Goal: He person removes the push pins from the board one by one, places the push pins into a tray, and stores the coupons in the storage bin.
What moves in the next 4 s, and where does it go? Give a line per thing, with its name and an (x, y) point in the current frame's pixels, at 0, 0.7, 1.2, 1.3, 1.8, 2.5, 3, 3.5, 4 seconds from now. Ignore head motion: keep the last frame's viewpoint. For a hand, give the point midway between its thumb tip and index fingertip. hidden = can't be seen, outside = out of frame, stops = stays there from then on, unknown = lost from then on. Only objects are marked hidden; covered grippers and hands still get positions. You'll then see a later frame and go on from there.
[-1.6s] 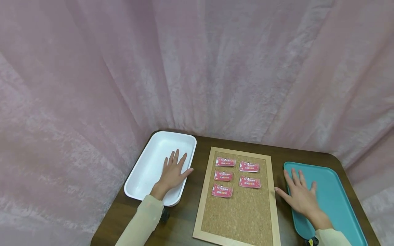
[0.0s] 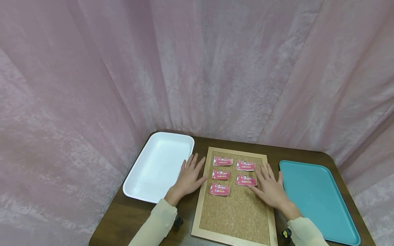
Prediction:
left hand: (204, 166) (209, 172) (213, 176) (213, 176) (212, 180) (213, 184) stops
right hand: (249, 175) (238, 177) (230, 178) (229, 179) (225, 181) (218, 185) stops

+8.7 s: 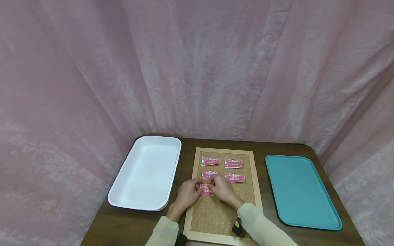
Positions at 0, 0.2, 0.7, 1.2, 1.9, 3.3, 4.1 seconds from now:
pink coupon: (208, 190) (208, 190) (208, 190) (209, 190) (207, 186) (196, 175) (183, 170)
small push pin: (209, 185) (208, 185) (208, 183) (210, 181) (222, 181) (242, 176) (253, 176)
left hand: (201, 186) (201, 186) (201, 186) (201, 185) (199, 181) (187, 171) (173, 168)
right hand: (207, 185) (207, 185) (207, 184) (209, 183) (220, 181) (241, 177) (252, 176)

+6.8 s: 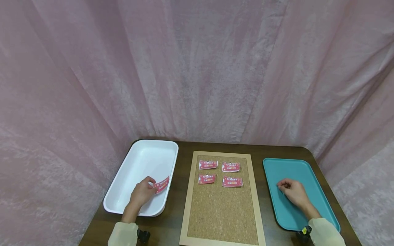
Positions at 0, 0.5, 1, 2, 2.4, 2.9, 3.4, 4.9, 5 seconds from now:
left hand: (154, 185) (154, 187) (152, 184) (160, 170) (169, 170) (179, 167) (188, 167) (208, 173) (210, 173)
right hand: (276, 186) (275, 187) (274, 185) (260, 173) (255, 172) (250, 171) (246, 172) (236, 173) (235, 173)

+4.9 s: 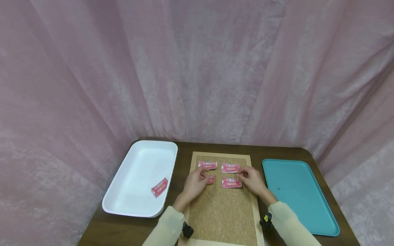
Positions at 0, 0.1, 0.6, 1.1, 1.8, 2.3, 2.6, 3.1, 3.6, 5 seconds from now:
left hand: (207, 173) (209, 174) (213, 174) (218, 176) (222, 178) stops

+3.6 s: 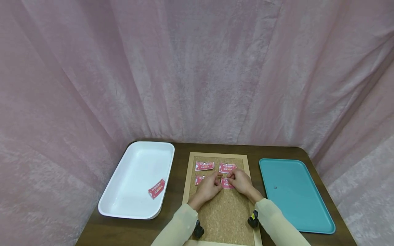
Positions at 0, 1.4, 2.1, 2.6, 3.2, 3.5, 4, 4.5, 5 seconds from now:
pink coupon: (228, 184) (228, 183) (229, 184) (229, 184) (227, 183) (224, 181) (220, 179) (214, 176) (209, 172)
small push pin: (227, 178) (227, 179) (228, 179) (230, 177) (233, 176) (235, 175) (239, 175) (245, 175) (251, 175)
left hand: (220, 180) (221, 179) (220, 179) (221, 178) (218, 177) (216, 175) (211, 175) (205, 172) (199, 170)
right hand: (226, 179) (226, 179) (227, 178) (228, 177) (231, 175) (233, 174) (238, 175) (243, 175) (249, 175)

